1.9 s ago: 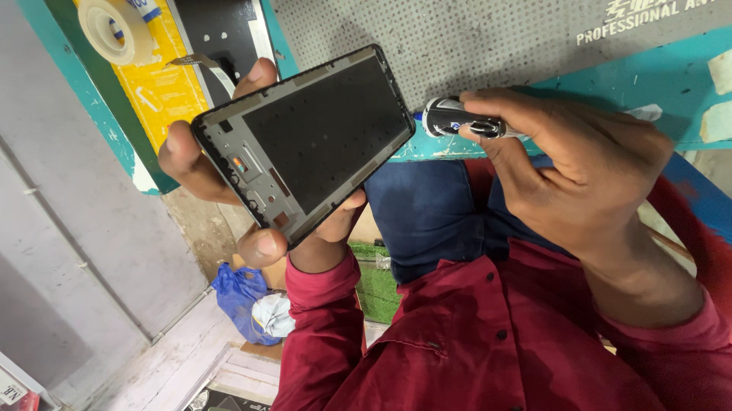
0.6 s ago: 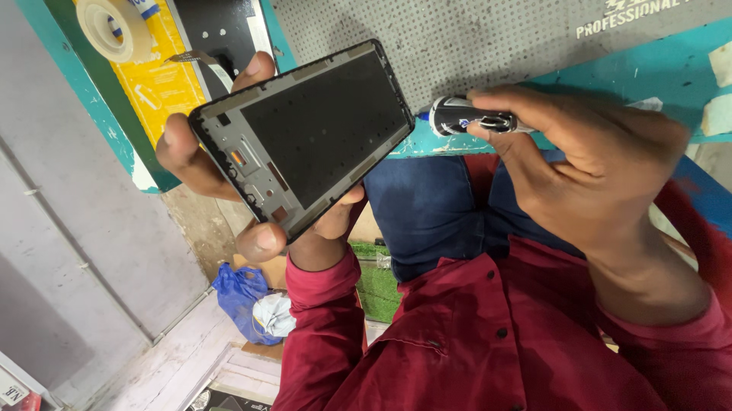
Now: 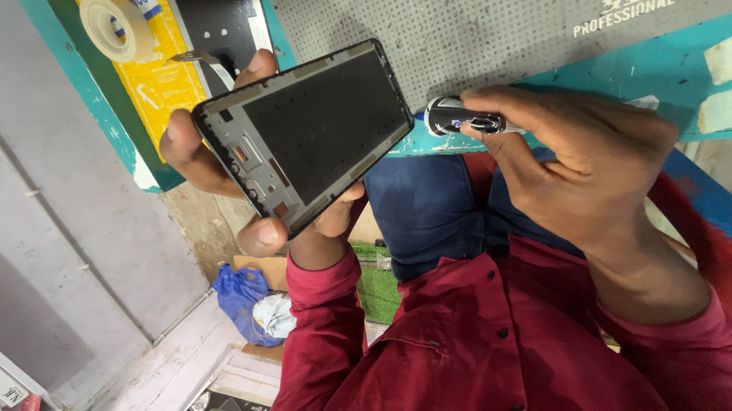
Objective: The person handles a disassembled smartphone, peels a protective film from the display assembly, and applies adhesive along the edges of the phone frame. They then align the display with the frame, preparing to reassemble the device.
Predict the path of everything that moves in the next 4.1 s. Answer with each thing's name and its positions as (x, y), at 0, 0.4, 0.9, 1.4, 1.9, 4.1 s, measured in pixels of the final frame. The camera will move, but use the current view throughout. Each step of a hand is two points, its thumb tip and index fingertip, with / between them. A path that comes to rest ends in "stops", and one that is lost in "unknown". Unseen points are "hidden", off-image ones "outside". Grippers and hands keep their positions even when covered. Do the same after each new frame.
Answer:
black and silver phone frame: (305, 135) (305, 134) (306, 137) (286, 159) (294, 149) (354, 42)
glue tube with blue nozzle: (467, 118) (465, 115) (491, 125) (582, 109) (688, 91) outside
left hand: (282, 231)/(165, 126) (279, 233)/(163, 130) (288, 219)/(168, 122) (347, 204)/(256, 223) (345, 186)/(257, 193) unknown
right hand: (482, 110)/(478, 92) (484, 110)/(476, 91) (523, 111)/(519, 89) (704, 103)/(726, 79) (702, 108)/(718, 70) outside

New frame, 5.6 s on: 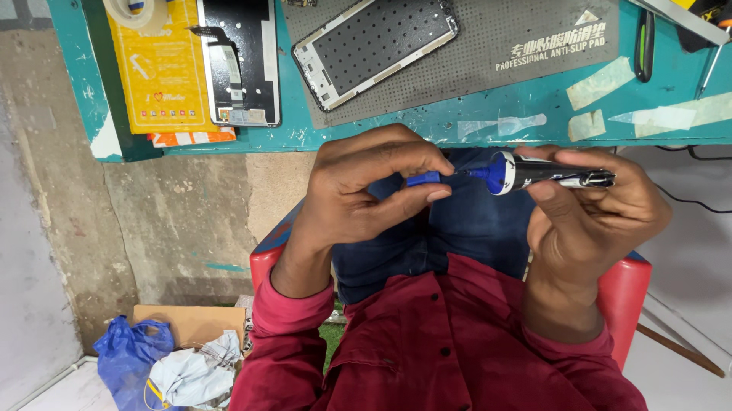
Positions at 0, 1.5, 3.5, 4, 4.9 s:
black and silver phone frame: (375, 47) (375, 47) (375, 47) (375, 47) (371, 31)
glue tube with blue nozzle: (541, 175) (548, 158) hidden hidden hidden
small blue cap: (423, 179) (487, 163) hidden hidden hidden
left hand: (447, 192)/(444, 168) (477, 177)/(488, 140) (243, 123)/(221, 108) (313, 122)/(289, 130) (240, 127)/(217, 102)
right hand: (532, 175)/(562, 159) (540, 156)/(555, 137) outside (430, 60)/outside (449, 58)/outside

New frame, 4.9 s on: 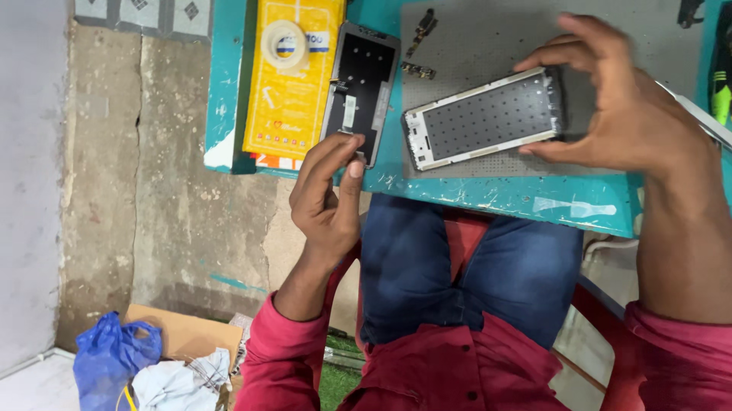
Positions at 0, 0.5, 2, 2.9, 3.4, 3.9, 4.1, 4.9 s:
black and silver phone frame: (484, 119) (461, 254) (349, 270) (489, 214) (491, 204) (464, 204) (446, 196) (446, 176)
display panel with flex cable: (360, 94) (360, 94) (485, 84) (572, 227) (575, 216) (617, 218) (709, 231) (688, 296)
left hand: (359, 162)/(353, 139) (412, 195)/(472, 242) (301, 318)/(390, 231) (467, 243)/(529, 167) (463, 231)/(526, 161) (424, 247)/(516, 161) (412, 250)/(495, 150) (433, 260)/(472, 120)
right hand: (532, 153)/(563, 21) (523, 268)/(507, 152) (536, 46)/(555, 47) (588, 149)/(627, 77) (617, 284)/(545, 215) (637, 297)/(574, 206) (700, 328)/(645, 215) (582, 354)/(647, 250)

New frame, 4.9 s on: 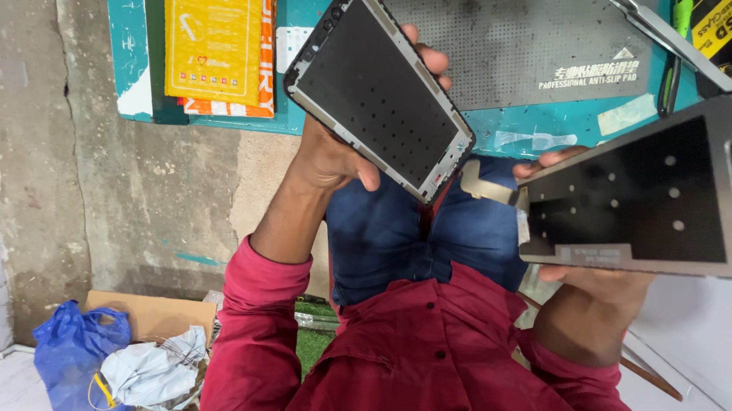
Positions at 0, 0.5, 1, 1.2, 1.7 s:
display panel with flex cable: (635, 196) (622, 183) (621, 182) (620, 181) (605, 182)
right hand: (535, 272)/(595, 153) (532, 264)/(568, 155) (533, 265)/(576, 148) (534, 266)/(574, 151) (522, 269)/(550, 168)

